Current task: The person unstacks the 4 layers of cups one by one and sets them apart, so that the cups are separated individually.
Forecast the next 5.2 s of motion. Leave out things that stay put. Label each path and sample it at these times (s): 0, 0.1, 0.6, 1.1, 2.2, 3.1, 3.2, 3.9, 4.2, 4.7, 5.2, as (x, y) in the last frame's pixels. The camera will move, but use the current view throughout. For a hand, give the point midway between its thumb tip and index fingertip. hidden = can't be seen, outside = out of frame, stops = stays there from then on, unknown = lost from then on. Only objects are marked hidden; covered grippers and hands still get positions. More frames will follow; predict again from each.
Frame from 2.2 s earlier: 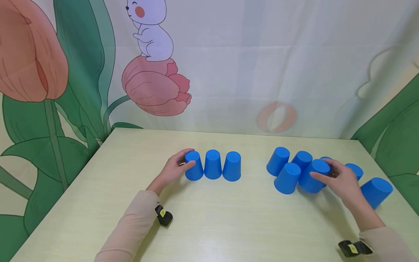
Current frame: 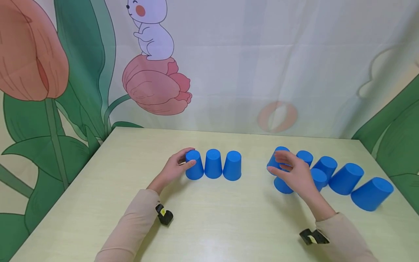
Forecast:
blue plastic cup: (232, 166) (232, 166) (232, 166) (232, 166) (239, 172) (256, 182) (258, 183) (275, 192) (283, 196) (298, 202) (312, 205)
right hand: (266, 157) (263, 157) (246, 157) (233, 157) (237, 161) (255, 170) (257, 171) (273, 178) (280, 181) (294, 187) (308, 189)

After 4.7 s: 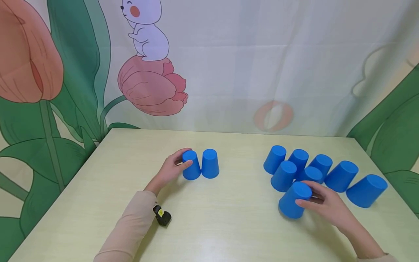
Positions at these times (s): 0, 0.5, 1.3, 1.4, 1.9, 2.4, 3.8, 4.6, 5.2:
blue plastic cup: (294, 200) (308, 203) (329, 193) (330, 192) (331, 192) stops
right hand: (290, 185) (304, 187) (325, 179) (326, 179) (329, 171) (320, 165) (253, 160) (226, 157) (211, 155)

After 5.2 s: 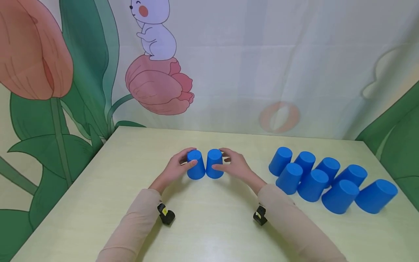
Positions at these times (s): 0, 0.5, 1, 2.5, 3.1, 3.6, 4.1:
blue plastic cup: (215, 164) (214, 164) (217, 168) (253, 181) (266, 183) (284, 181) (306, 177)
right hand: (215, 155) (213, 156) (214, 159) (250, 171) (263, 175) (282, 171) (304, 167)

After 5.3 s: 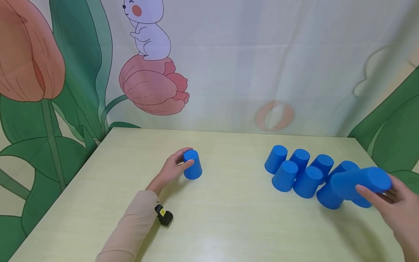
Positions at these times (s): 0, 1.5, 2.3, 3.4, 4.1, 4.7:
blue plastic cup: (359, 183) (375, 205) (361, 206) stops
blue plastic cup: (192, 165) hidden (192, 165) (233, 176) (273, 190) (294, 195)
right hand: (355, 173) (368, 192) (357, 191) stops

